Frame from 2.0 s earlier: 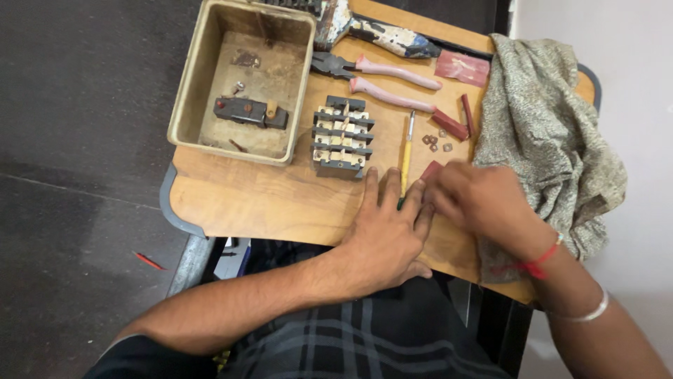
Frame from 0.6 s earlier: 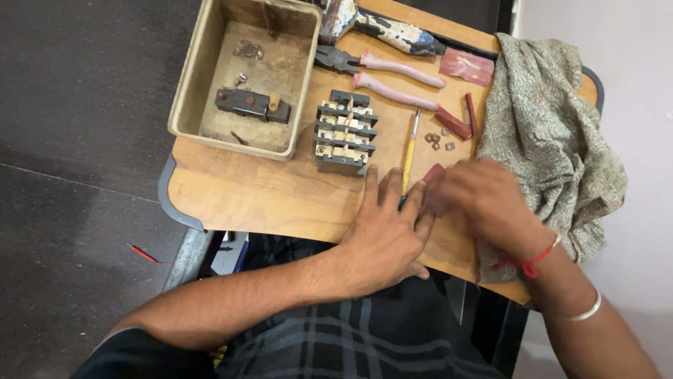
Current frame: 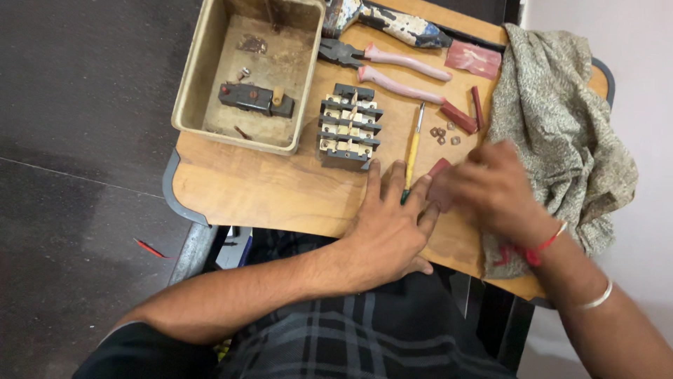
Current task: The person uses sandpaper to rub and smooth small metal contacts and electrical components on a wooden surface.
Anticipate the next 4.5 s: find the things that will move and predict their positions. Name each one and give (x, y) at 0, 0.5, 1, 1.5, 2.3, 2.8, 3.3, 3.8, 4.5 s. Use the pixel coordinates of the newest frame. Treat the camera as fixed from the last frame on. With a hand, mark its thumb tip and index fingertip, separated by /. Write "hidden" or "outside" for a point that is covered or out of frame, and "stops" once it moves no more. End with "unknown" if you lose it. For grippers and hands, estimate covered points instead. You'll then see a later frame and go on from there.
right hand: (450, 195)/(441, 179) (454, 200)/(444, 180) (463, 191)/(452, 181) (567, 187)/(555, 189) (444, 195)/(449, 187) (440, 190)/(446, 183) (441, 182)/(448, 176) (437, 187)/(440, 181) (444, 192)/(447, 186)

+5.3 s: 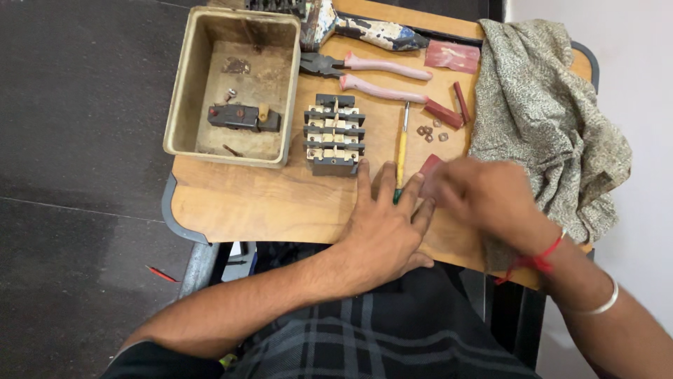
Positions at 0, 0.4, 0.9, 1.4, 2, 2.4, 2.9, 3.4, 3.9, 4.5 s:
small square metal contact: hidden (514, 150) (506, 186) (512, 195) (432, 178) hidden hidden hidden hidden hidden
right hand: (440, 186)/(443, 177) (527, 149)/(512, 155) (523, 185)/(513, 183) (529, 195)/(515, 194) (440, 182)/(439, 172) (443, 193)/(434, 177) (454, 188)/(443, 177) (445, 197)/(432, 182) (448, 196)/(431, 179) (439, 183)/(447, 181)

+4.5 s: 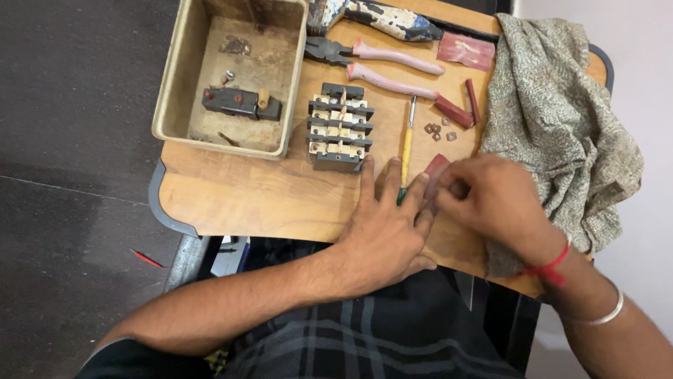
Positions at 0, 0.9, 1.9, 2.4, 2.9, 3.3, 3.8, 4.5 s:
left hand: (430, 268)/(425, 207) (433, 272)/(435, 199) (430, 272)/(433, 204) (431, 274)/(434, 204) (434, 274)/(436, 203) (435, 273)/(439, 202) (440, 274)/(436, 209) (433, 253)/(443, 208)
right hand: (444, 186)/(452, 184) (447, 181)/(458, 179) (441, 189)/(440, 178) (443, 193)/(442, 181) (450, 191)/(448, 181) (451, 188)/(450, 178) (448, 197)/(450, 191) (457, 177)/(460, 172)

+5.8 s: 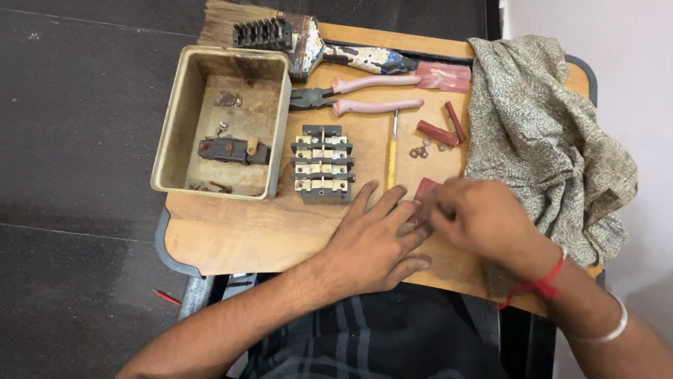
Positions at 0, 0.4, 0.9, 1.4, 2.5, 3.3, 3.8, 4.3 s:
small square metal contact: hidden hidden hidden hidden (483, 202) (461, 204) hidden hidden
left hand: (425, 269)/(423, 231) (427, 271)/(429, 230) (426, 271)/(429, 229) (424, 267)/(428, 225) (451, 247)/(449, 218) (451, 220)/(456, 208) (425, 275)/(423, 217) (423, 292)/(417, 215)
right hand: (434, 211)/(434, 204) (442, 217)/(442, 201) (439, 203)/(441, 199) (442, 202)/(438, 193) (489, 202)/(478, 200) (476, 210)/(466, 202) (447, 208)/(456, 196) (443, 200)/(448, 190)

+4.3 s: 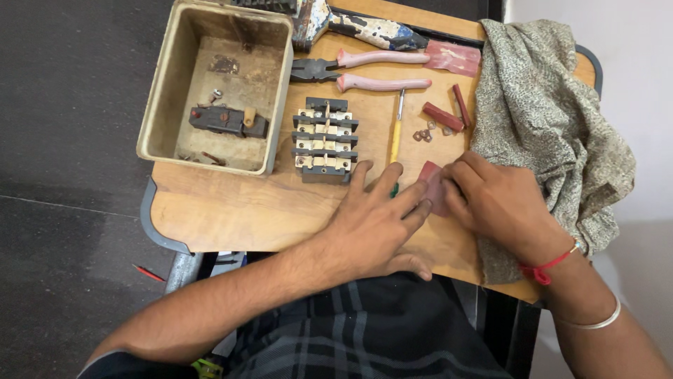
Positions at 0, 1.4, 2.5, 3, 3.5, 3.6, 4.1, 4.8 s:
left hand: (425, 279)/(420, 202) (417, 286)/(422, 201) (419, 285)/(424, 201) (420, 287)/(425, 204) (420, 288)/(425, 203) (418, 286)/(422, 204) (419, 287)/(425, 204) (453, 233)/(448, 201)
right hand: (448, 187)/(453, 177) (441, 186)/(441, 176) (448, 184)/(454, 181) (442, 189)/(447, 179) (441, 194)/(441, 182) (438, 198)/(439, 184) (441, 189)/(442, 178) (499, 188)/(485, 192)

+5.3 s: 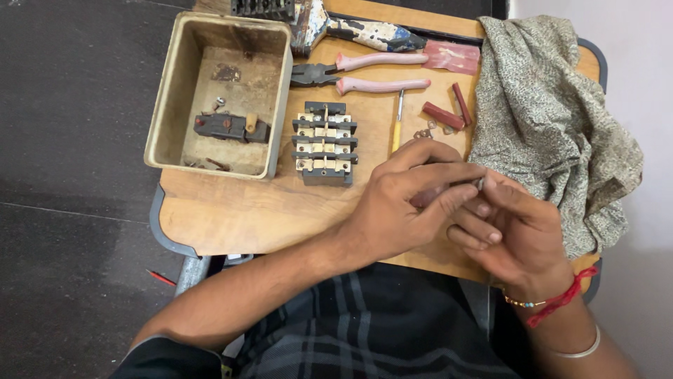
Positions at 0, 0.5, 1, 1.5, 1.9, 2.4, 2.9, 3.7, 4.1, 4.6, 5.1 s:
dark red sandpaper piece: (428, 196) (428, 196) (457, 183) (489, 169) (451, 168) (462, 184) (459, 177) (454, 163) (515, 162) (454, 157) (451, 152)
small square metal contact: (481, 183) (467, 182) (457, 169) (460, 175) (453, 171) (449, 160) (446, 156) (455, 162) (456, 150) (452, 158) (451, 160)
left hand: (470, 192)/(480, 168) (457, 188)/(460, 179) (445, 177)/(454, 172) (453, 183)/(459, 175) (445, 177)/(450, 173) (446, 169)/(443, 161) (442, 170)/(441, 156) (453, 171)/(450, 149) (449, 164)/(450, 148) (445, 167)/(445, 156) (444, 167)/(443, 154)
right hand: (496, 180)/(475, 189) (477, 177)/(464, 181) (431, 204)/(450, 180) (487, 165)/(500, 167) (459, 185)/(458, 170) (461, 205)/(494, 161) (461, 198)/(483, 148) (450, 194)/(464, 139) (532, 188)/(548, 147) (460, 182)/(470, 138) (456, 178)/(468, 136)

